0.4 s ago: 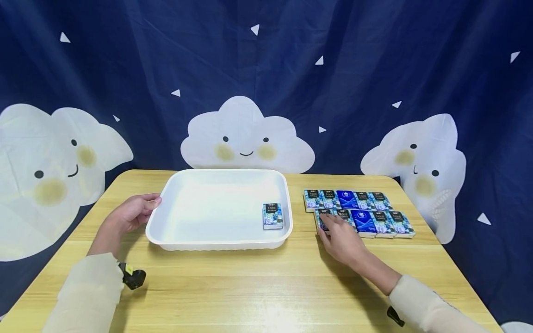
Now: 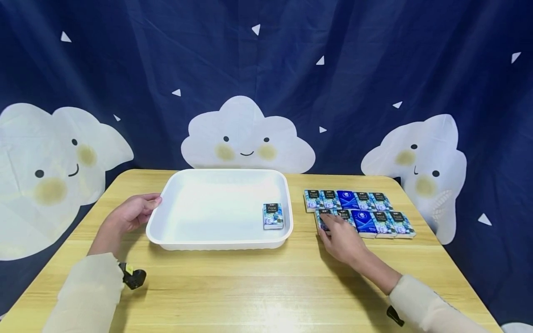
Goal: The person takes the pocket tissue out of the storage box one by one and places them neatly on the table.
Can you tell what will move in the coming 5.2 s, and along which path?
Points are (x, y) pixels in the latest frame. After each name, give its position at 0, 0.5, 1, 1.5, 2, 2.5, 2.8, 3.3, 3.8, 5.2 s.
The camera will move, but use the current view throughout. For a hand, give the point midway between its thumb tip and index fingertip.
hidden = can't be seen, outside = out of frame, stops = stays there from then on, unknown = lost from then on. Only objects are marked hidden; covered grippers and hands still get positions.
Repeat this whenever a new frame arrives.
blue floral pocket tissue pack: (273, 216) (273, 216) (273, 216) (273, 216) (273, 216) (273, 216) (273, 215) (272, 216) (270, 216) (286, 191)
right hand: (318, 222) (317, 222) (313, 214) (282, 204) (265, 215) (266, 222) (267, 222) (267, 222) (263, 222) (281, 191)

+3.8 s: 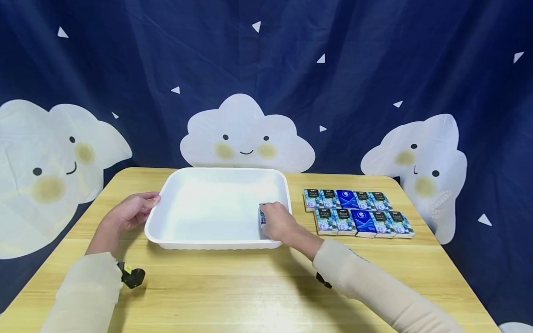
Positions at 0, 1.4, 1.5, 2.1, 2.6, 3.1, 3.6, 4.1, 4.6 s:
blue floral pocket tissue pack: (269, 216) (286, 190) (293, 190) (310, 208) (307, 223) stops
right hand: (263, 221) (281, 190) (287, 189) (306, 207) (303, 223) (300, 229) (300, 224) stops

